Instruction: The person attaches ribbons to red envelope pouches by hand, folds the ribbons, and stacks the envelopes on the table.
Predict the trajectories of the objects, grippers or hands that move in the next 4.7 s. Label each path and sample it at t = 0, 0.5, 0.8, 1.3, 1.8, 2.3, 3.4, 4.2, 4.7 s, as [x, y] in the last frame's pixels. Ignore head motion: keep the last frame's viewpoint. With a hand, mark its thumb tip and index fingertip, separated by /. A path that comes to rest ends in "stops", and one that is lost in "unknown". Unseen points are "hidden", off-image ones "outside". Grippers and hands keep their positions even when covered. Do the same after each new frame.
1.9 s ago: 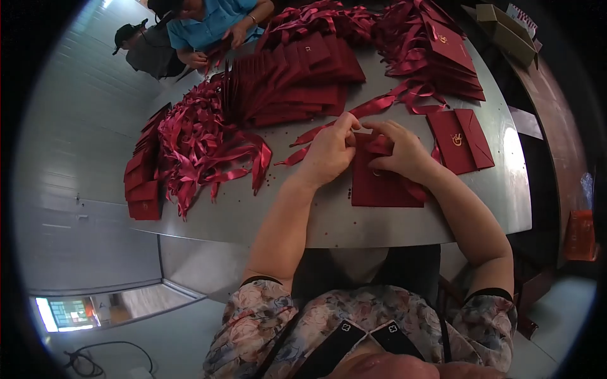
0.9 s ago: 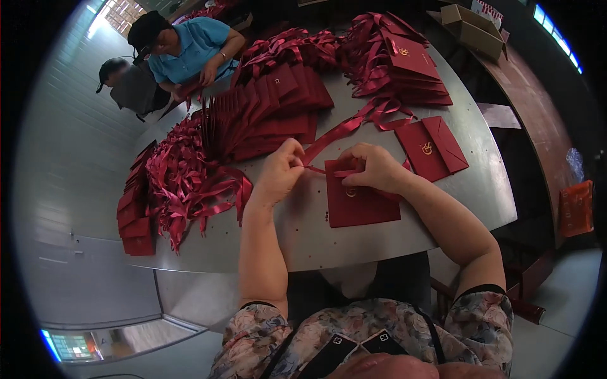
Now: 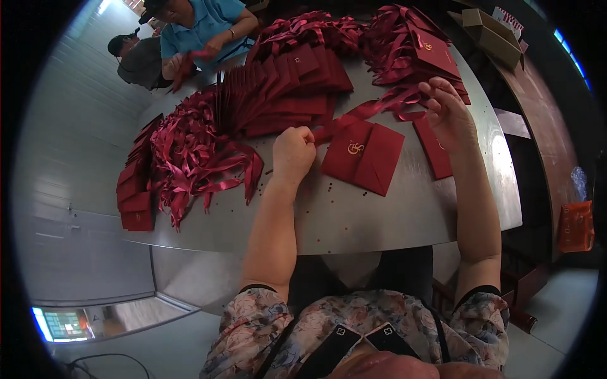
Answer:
red paper pouch with gold logo: [362, 156] [369, 158] [368, 154] [373, 151] [374, 151] [373, 152] [372, 154] [370, 149] [373, 146]
red satin ribbon: [370, 111] [379, 114] [385, 132] [387, 130] [388, 130] [383, 128] [382, 128] [381, 125] [386, 125]
left hand: [309, 140]/[308, 139] [337, 157]/[332, 154] [340, 154]/[337, 151] [342, 157]/[343, 143] [347, 149]/[344, 138] [353, 154]/[356, 129] [351, 163]/[354, 132] [350, 150]/[350, 137] [352, 155]/[352, 137]
right hand: [442, 92]/[432, 79] [400, 114]/[394, 109] [370, 163]/[368, 161] [368, 162]/[369, 159] [367, 166]/[369, 163] [368, 169]/[369, 168] [369, 163]/[370, 160] [367, 162]/[367, 156] [367, 161]/[367, 157]

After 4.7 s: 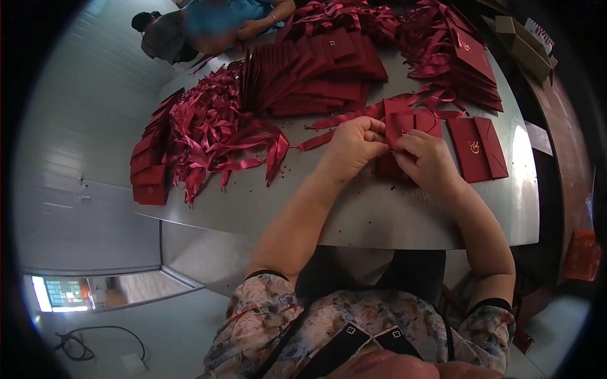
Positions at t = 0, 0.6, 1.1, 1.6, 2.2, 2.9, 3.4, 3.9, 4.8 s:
red paper pouch with gold logo: [408, 140] [408, 145] [414, 153] [421, 147] [416, 148] [408, 151] [408, 150] [412, 149] [414, 127]
red satin ribbon: [423, 120] [425, 125] [422, 127] [417, 131] [415, 143] [393, 139] [395, 139] [378, 136] [354, 110]
left hand: [386, 147]/[386, 128] [391, 153]/[397, 136] [387, 158]/[396, 132] [389, 152]/[395, 131] [382, 153]/[389, 152] [340, 129]/[341, 121] [362, 133]/[359, 127] [342, 112]/[339, 112] [333, 107]/[333, 104]
right hand: [400, 155]/[401, 150] [403, 156]/[401, 154] [399, 162]/[400, 155] [433, 118]/[441, 128] [438, 109]/[428, 120] [420, 119]/[410, 116] [417, 122]/[409, 117] [409, 130]/[404, 129] [443, 125]/[438, 106]

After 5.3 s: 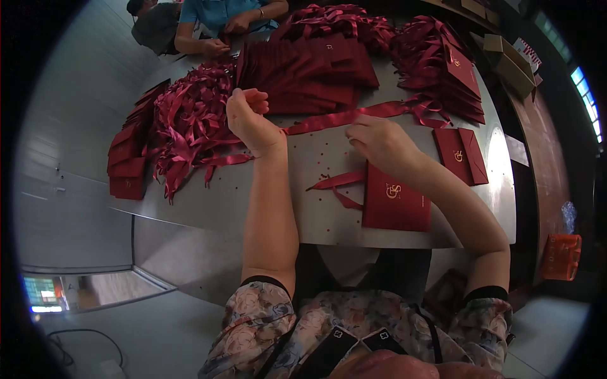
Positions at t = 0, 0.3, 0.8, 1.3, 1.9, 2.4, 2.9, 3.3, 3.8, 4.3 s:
red paper pouch with gold logo: [397, 194] [397, 194] [397, 194] [404, 189] [408, 182] [416, 181] [411, 167] [421, 164] [425, 163] [426, 162]
red satin ribbon: [337, 119] [360, 116] [376, 90] [488, 136] [446, 183] [444, 187] [436, 182] [433, 185] stops
left hand: [239, 91]/[255, 92] [238, 90]/[261, 93] [268, 80]/[285, 94] [373, 152]/[368, 166] [380, 146]/[376, 150] [386, 154]/[383, 155] [376, 137]/[377, 137] [379, 142]/[376, 143] [381, 140]/[377, 139] [384, 145]/[383, 136]
right hand: [357, 141]/[349, 130] [297, 135]/[296, 128] [372, 55]/[368, 57] [488, 96]/[487, 80] [399, 176]/[403, 166] [402, 174]/[404, 164] [392, 155]/[394, 150] stops

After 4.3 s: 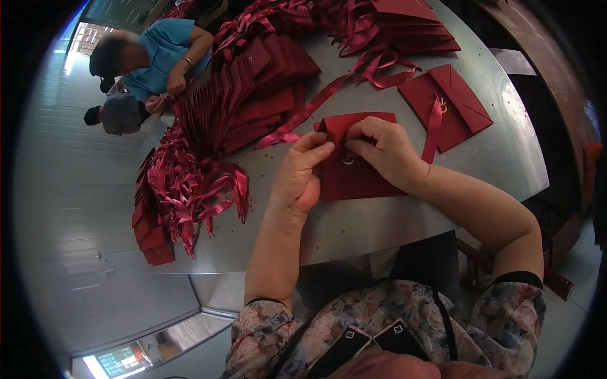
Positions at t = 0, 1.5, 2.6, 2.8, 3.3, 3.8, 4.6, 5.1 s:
red paper pouch with gold logo: [360, 158] [362, 163] [375, 174] [369, 175] [366, 171] [340, 154] [347, 147] [343, 142]
red satin ribbon: [283, 139] [283, 139] [283, 139] [283, 139] [283, 139] [287, 178] [288, 134] [288, 130]
red satin ribbon: [432, 140] [431, 138] [436, 129] [435, 131] [363, 147] [354, 114] [342, 119] [343, 109]
left hand: [329, 144]/[326, 133] [333, 144]/[334, 134] [333, 149]/[339, 142] [326, 154]/[327, 150] [290, 145]/[289, 148] [277, 140]/[275, 143] [314, 155]/[312, 155] [309, 147]/[303, 137]
right hand: [352, 147]/[351, 138] [352, 138]/[349, 131] [349, 155]/[347, 135] [351, 166]/[350, 133] [362, 168]/[356, 136] [417, 97]/[406, 86] [364, 133]/[367, 123] [365, 156]/[358, 150]

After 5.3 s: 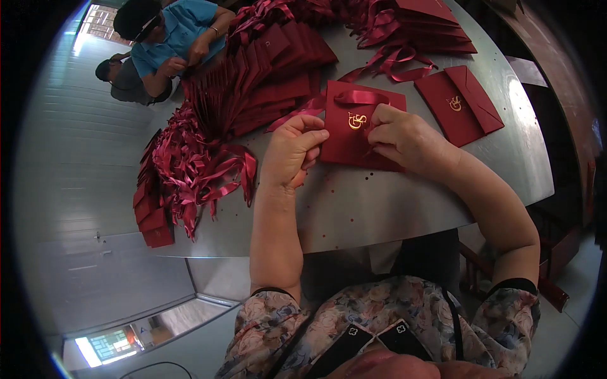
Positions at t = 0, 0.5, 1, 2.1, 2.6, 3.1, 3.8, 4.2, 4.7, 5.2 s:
red paper pouch with gold logo: [363, 127] [365, 126] [368, 133] [358, 131] [354, 119] [365, 119] [373, 103] [371, 110] [378, 115] [380, 115]
red satin ribbon: [309, 109] [311, 106] [308, 111] [306, 118] [296, 116] [303, 113] [315, 106] [321, 118] [328, 121] [326, 122]
red satin ribbon: [365, 98] [365, 98] [364, 106] [359, 99] [354, 91] [360, 94] [370, 90] [364, 96] [381, 98] [388, 89]
left hand: [326, 133]/[321, 123] [330, 142]/[329, 117] [338, 149]/[336, 118] [337, 139]/[339, 126] [343, 140]/[336, 119] [342, 135]/[338, 123] [352, 138]/[353, 127] [362, 147]/[370, 141] [366, 150]/[374, 146] [363, 151]/[371, 147]
right hand: [379, 148]/[374, 142] [375, 149]/[371, 142] [369, 145]/[368, 141] [369, 146]/[364, 139] [365, 138]/[361, 125] [362, 141]/[361, 135] [373, 143]/[370, 132] [371, 137]/[369, 128] [386, 101]/[392, 107] [401, 82]/[394, 77]

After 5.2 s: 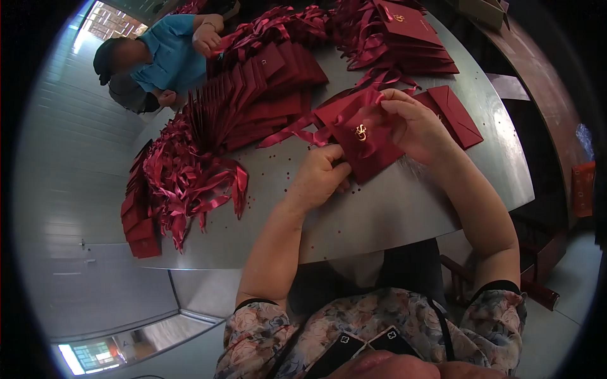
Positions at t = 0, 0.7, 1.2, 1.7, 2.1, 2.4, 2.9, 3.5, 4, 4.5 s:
red paper pouch with gold logo: [366, 133] [356, 139] [357, 138] [354, 139] [354, 141] [355, 141] [349, 138] [351, 141] outside [403, 20]
red satin ribbon: [319, 138] [324, 176] [324, 176] [324, 176] [324, 176] [324, 176] [324, 176] [294, 165] outside [359, 18]
red satin ribbon: [375, 109] [366, 128] [359, 128] [356, 129] [356, 130] [333, 148] [322, 141] [306, 138] outside [372, 11]
left hand: [350, 167]/[357, 163] [324, 172]/[323, 173] [314, 157]/[310, 154] [311, 166]/[307, 167] [307, 172]/[302, 172] [285, 171]/[283, 171] [276, 154]/[276, 155] [246, 134]/[249, 134] [262, 132]/[268, 137] [271, 131]/[276, 137]
right hand: [386, 103]/[380, 98] [378, 103]/[363, 109] [368, 117]/[359, 105] [372, 112]/[362, 100] [371, 112]/[362, 103] [368, 116]/[358, 108] [357, 144]/[350, 125] [358, 167]/[345, 147] [412, 6]/outside [406, 45]/[387, 31]

